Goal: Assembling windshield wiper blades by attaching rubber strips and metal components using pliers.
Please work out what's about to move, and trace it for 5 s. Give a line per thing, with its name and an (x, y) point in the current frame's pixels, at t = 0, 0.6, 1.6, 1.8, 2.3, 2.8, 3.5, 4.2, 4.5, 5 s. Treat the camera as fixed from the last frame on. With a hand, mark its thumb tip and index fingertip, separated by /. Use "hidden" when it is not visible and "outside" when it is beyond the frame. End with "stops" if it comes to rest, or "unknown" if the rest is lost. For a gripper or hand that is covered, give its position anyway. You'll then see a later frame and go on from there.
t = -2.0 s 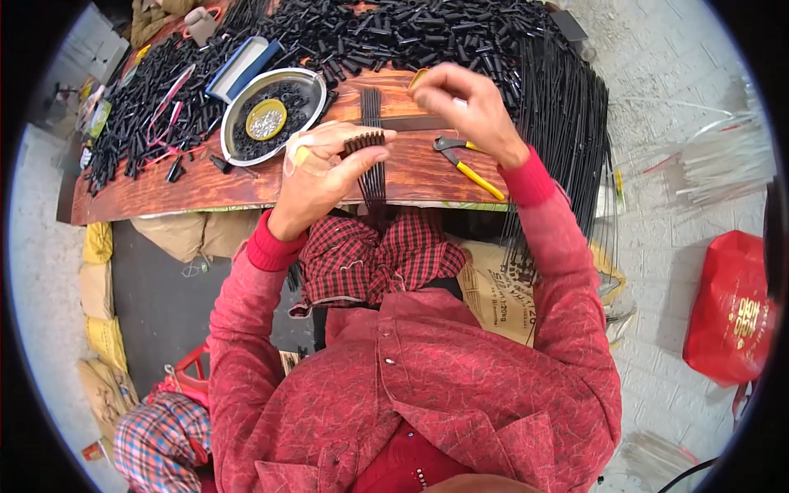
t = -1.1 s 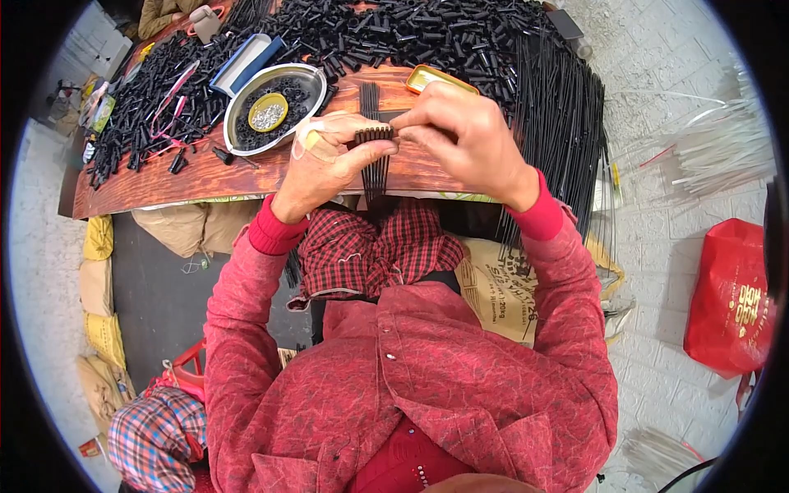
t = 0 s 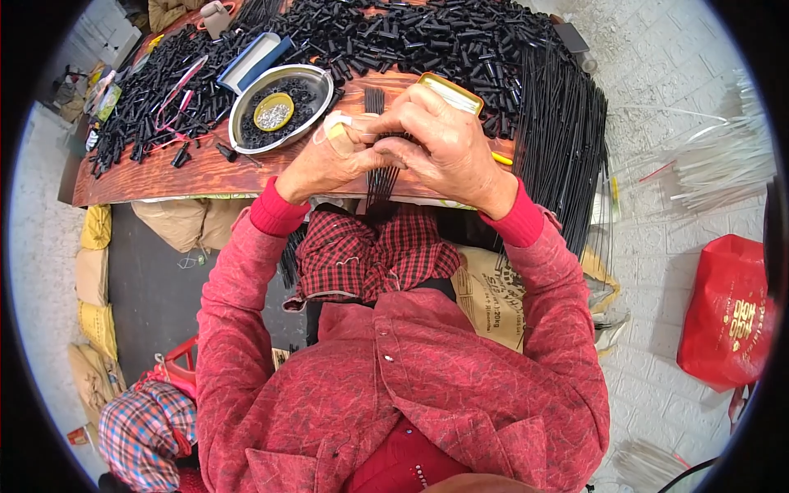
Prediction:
bundle of black metal ribs: (381, 179) (376, 129) (377, 178) stops
thin silver wire: hidden hidden (381, 203) (384, 207) (399, 214) (399, 218) (399, 223) (394, 229) (395, 227) (396, 236)
left hand: (401, 161)/(405, 137) (389, 203)/(396, 166) (380, 207)/(399, 152) (389, 205)/(395, 146) (370, 189)/(392, 144) unknown
right hand: (387, 147)/(382, 125) (363, 185)/(366, 168) (440, 93)/(442, 92) (441, 98)/(446, 97) (407, 84)/(408, 83) (391, 92)/(393, 88) (384, 90)/(391, 88) stops

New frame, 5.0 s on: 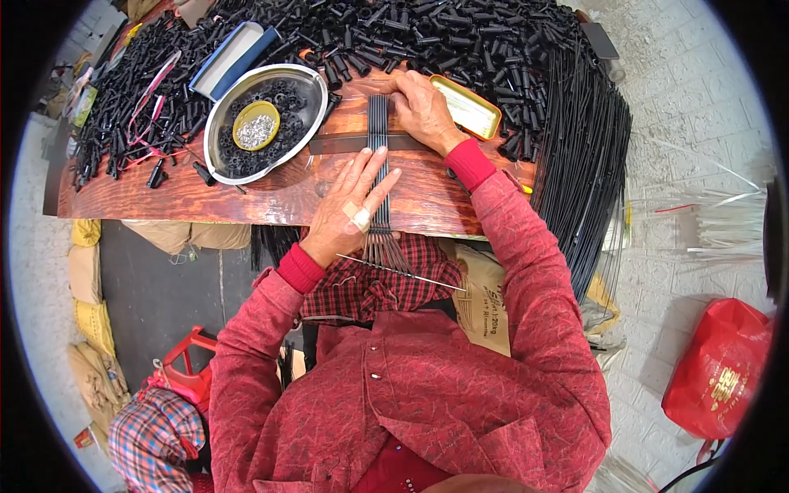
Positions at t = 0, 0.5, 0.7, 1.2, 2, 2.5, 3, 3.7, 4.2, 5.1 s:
bundle of black metal ribs: (381, 212) (381, 212) (381, 211) (381, 213) (381, 216) (382, 215) (381, 216) (380, 236) (378, 271) (382, 270)
thin silver wire: (401, 272) (401, 272) (402, 272) (403, 277) (406, 287) (409, 289) (410, 290) (403, 275) (384, 372) (389, 375)
thin silver wire: (381, 96) (380, 95) (378, 97) (376, 97) (375, 97) (373, 96) (372, 96) (376, 107) (373, 135) (374, 131)
right hand: (397, 96)/(391, 90) (397, 95)/(390, 90) (396, 97)/(389, 89) (394, 96)/(392, 90) (393, 96)/(389, 90) (394, 96)/(382, 89) (399, 99)/(377, 86) (452, 129)/(432, 116) (453, 91)/(450, 85) (452, 78)/(450, 76)

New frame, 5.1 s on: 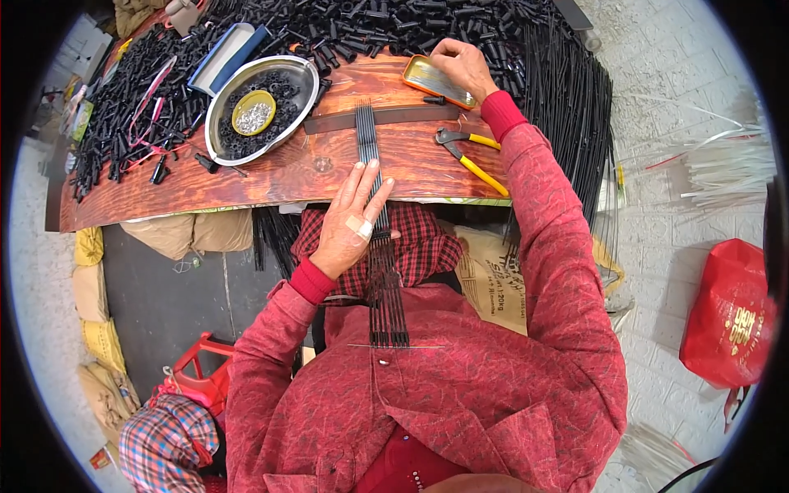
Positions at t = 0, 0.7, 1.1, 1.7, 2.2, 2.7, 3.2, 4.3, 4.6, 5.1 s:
thin silver wire: (397, 346) (395, 357) (393, 360) (393, 363) (393, 363) (393, 364) hidden hidden (392, 365) (393, 366)
thin silver wire: hidden (376, 98) (373, 101) (372, 103) (370, 102) (368, 103) (365, 103) (365, 103) (364, 103) (358, 103)
right hand: (433, 58)/(432, 58) (394, 94)/(384, 91) (394, 98)/(378, 97) (389, 99)/(375, 99) (390, 99)/(375, 98) (388, 98)/(375, 96) (381, 97)/(367, 98) (379, 98)/(370, 97) (377, 99)/(366, 98) (366, 99)/(355, 96)

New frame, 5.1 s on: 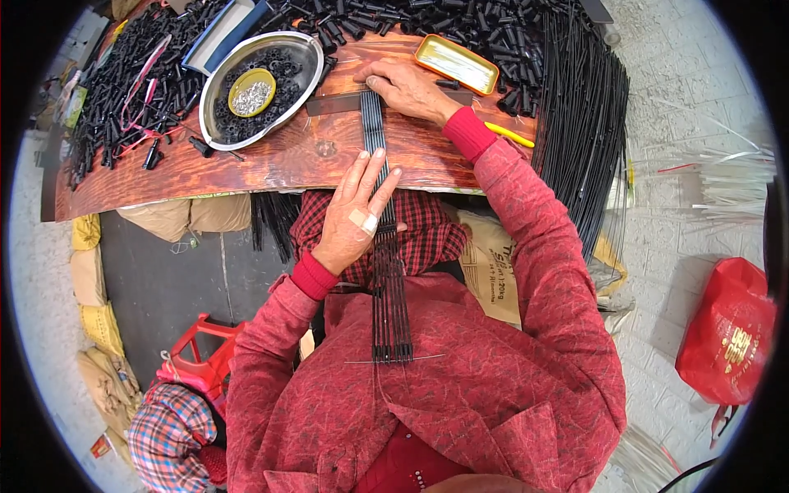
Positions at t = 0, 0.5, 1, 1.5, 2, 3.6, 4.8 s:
bundle of black metal ribs: (386, 237) (380, 248) (376, 168) (373, 176) (429, 193) (404, 272) (317, 206)
thin silver wire: (394, 360) (380, 294) (371, 227) (360, 171) hidden hidden hidden
thin silver wire: hidden hidden hidden hidden hidden (380, 311) (254, 195)
thin silver wire: (364, 84) (367, 91) hidden hidden hidden (374, 318) (244, 199)
left hand: (400, 225)/(399, 170) (387, 208)/(396, 167) (372, 208)/(395, 162) (357, 106)/(395, 83) (395, 220)/(397, 211) (377, 312)/(379, 303) (350, 276)/(340, 227)
right hand: (372, 79)/(361, 76) (410, 250)/(373, 230) (378, 245)/(372, 230) (376, 245)/(383, 221) (542, 58)/(509, 68) (424, 280)/(438, 266) (334, 215)/(360, 221)

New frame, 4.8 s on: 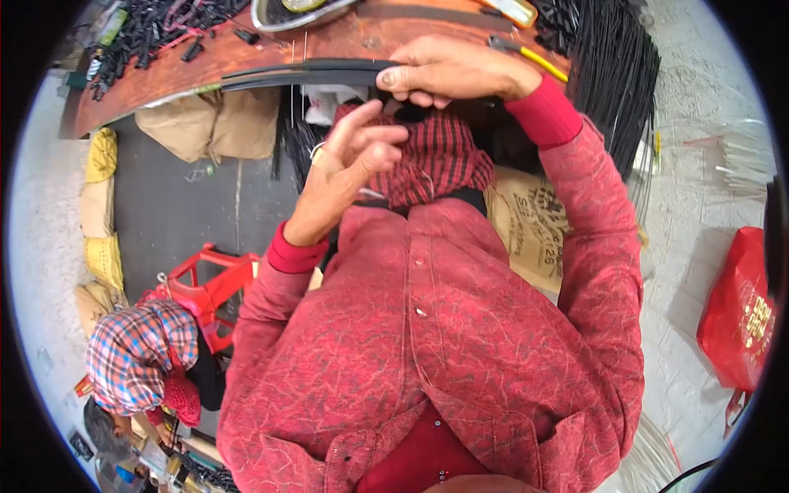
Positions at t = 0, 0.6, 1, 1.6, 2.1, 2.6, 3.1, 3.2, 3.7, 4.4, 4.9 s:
bundle of black metal ribs: (364, 73) (360, 15) (406, 14) (408, 66) (412, 67) (428, 55) (442, 110) (438, 138) (451, 245) stops
thin silver wire: (304, 52) hidden hidden (378, 16) (379, 23) (391, 21) (402, 20) (408, 30) (436, 80) (443, 75) (450, 78)
thin silver wire: (293, 54) hidden hidden (382, 7) (385, 12) (397, 11) (407, 11) (414, 20) (444, 70) (456, 64) (455, 64)
left hand: (384, 144)/(379, 108) outside (428, 13)/(437, 14) (418, 23)/(432, 25) (420, 28)/(435, 31) (441, 34)/(455, 37) (424, 28)/(442, 23) (431, 50)/(444, 48) (452, 95)/(468, 95) (404, 38)/(437, 36) (425, 69)/(435, 57)
right hand: (380, 80)/(402, 100) (375, 58)/(368, 38) (402, 85)/(389, 78) (452, 21)/(438, 14) (442, 13)/(433, 21) outside/(409, 1) (486, 52)/(477, 37) (545, 261)/(515, 221) (439, 125)/(423, 118) (433, 118)/(419, 121) (442, 104)/(417, 119)

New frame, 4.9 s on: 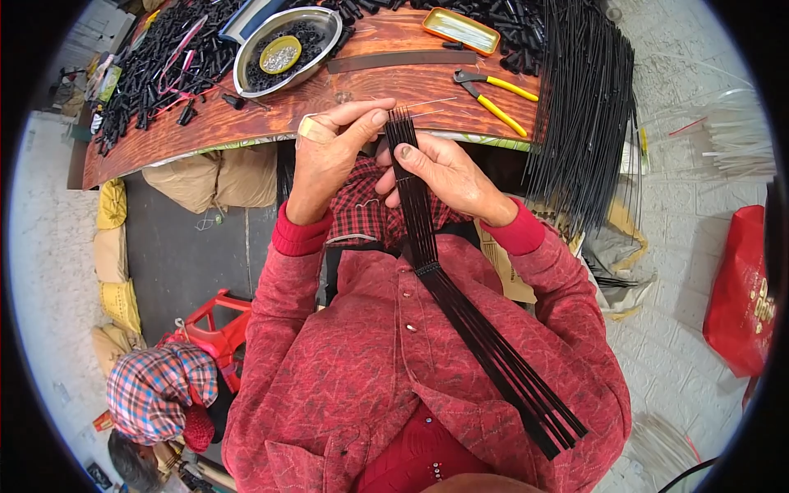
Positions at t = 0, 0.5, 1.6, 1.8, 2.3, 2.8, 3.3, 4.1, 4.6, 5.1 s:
bundle of black metal ribs: (429, 271) (429, 272) (428, 264) (425, 261) (426, 254) (450, 250) (463, 240) (466, 237) (468, 226) (471, 234)
thin silver wire: (407, 118) (416, 116) (411, 109) (414, 109) (421, 110) (427, 110) (440, 109) (444, 104) (448, 106) (451, 104)
thin silver wire: (409, 105) (416, 105) (407, 101) (404, 100) (406, 96) (431, 99) (443, 99) (446, 96) (450, 96) (453, 95)
small black plastic sleeve: hidden hidden hidden hidden hidden hidden hidden (378, 22) (389, 9) (403, 31)
left hand: (381, 115)/(391, 101) (382, 117)/(390, 104) (377, 116)/(378, 111) (374, 116)/(375, 111) (376, 109)/(380, 109) (360, 38)/(362, 32) (373, 28)/(384, 11) (390, 26)/(376, 12) (399, 12)/(389, 7) (402, 32)/(401, 28)
right hand: (401, 146)/(385, 161) (404, 146)/(386, 150) (391, 139)/(381, 140) (390, 139)/(378, 141) (390, 137)/(385, 144) (417, 136)/(412, 145) (431, 130)/(425, 140) (434, 125)/(428, 136) stops

